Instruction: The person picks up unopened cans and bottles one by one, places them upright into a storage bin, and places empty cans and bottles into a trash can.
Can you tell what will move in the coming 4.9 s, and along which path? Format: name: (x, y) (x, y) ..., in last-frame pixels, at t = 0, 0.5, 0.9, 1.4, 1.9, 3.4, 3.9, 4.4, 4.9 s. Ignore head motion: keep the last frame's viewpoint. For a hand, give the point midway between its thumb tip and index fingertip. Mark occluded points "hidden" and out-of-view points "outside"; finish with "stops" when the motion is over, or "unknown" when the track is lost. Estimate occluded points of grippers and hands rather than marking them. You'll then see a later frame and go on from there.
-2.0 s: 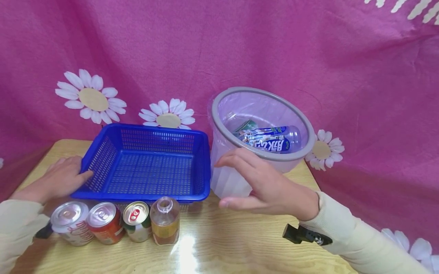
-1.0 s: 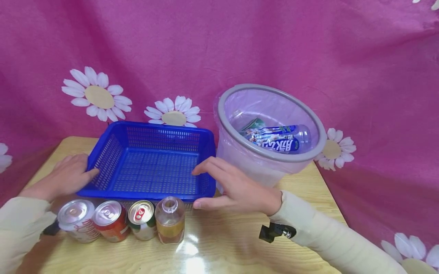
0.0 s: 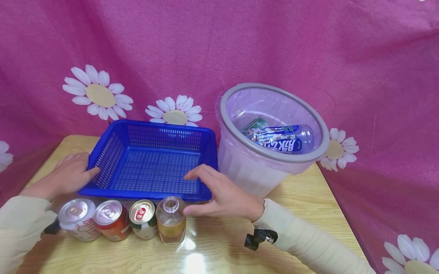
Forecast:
clear plastic bottle with yellow and red label: (171, 221) (171, 221) (171, 221) (171, 221) (171, 219) (172, 225) (175, 225) (180, 222) (186, 219)
right hand: (190, 193) (183, 200) (177, 202) (170, 205) (166, 210) (166, 221) (168, 220) (172, 218) (179, 215)

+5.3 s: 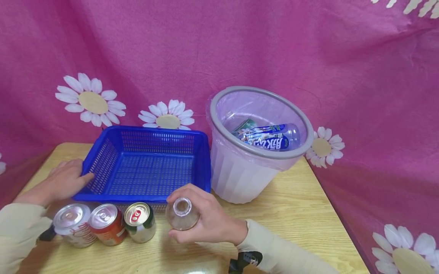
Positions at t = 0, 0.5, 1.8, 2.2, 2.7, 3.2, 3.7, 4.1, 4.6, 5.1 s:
clear plastic bottle with yellow and red label: (182, 216) (189, 210) (202, 194) (208, 185) (215, 173) (219, 163) (226, 158) (234, 153) (247, 131) (256, 116)
right hand: (175, 214) (180, 209) (192, 194) (197, 186) (205, 172) (208, 162) (211, 157) (221, 150) (235, 128) (242, 114)

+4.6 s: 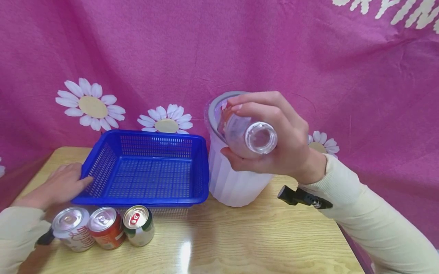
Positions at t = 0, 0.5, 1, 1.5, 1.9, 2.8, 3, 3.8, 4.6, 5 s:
clear plastic bottle with yellow and red label: (245, 133) (253, 119) (257, 111) (252, 109) (249, 113) (248, 116) (246, 128) (228, 127) stops
right hand: (233, 130) (240, 117) (244, 108) (242, 112) (241, 117) (247, 118) (249, 115) (256, 114) (263, 117) (263, 121)

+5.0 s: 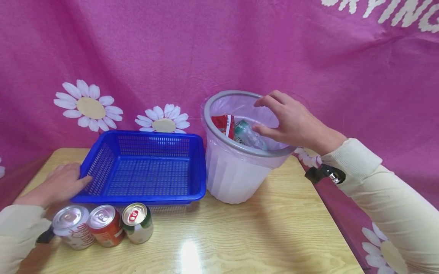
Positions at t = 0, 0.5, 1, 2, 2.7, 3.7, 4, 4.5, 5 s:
right hand: (257, 119) (251, 125) (237, 133) (205, 162) (184, 182) (164, 201) (160, 203) (145, 206) (133, 208)

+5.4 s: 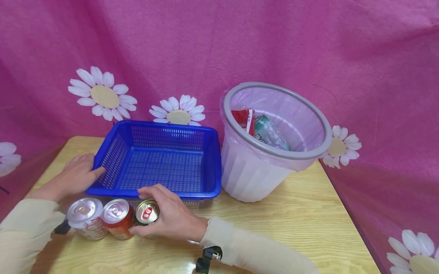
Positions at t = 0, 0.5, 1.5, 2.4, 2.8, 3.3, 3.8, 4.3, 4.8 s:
green and white can with gold top: (147, 218) (147, 222) (149, 226) (149, 226) (154, 226) (160, 222) (169, 212) (182, 192) (191, 177)
right hand: (142, 209) (142, 218) (145, 224) (145, 224) (150, 223) (155, 218) (162, 210) (174, 190) (185, 170)

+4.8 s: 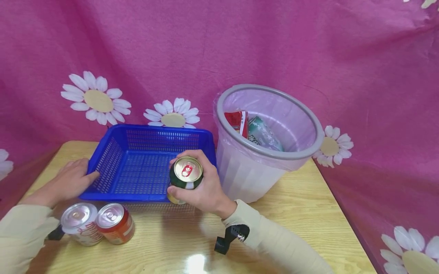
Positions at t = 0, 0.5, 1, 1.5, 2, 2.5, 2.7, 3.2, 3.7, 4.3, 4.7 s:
green and white can with gold top: (185, 180) (192, 169) (195, 167) (193, 168) (191, 170) (189, 171) (188, 172) (186, 172) (183, 172) stops
right hand: (179, 172) (187, 161) (190, 159) (189, 160) (186, 162) (184, 164) (184, 165) (182, 167) (181, 171) stops

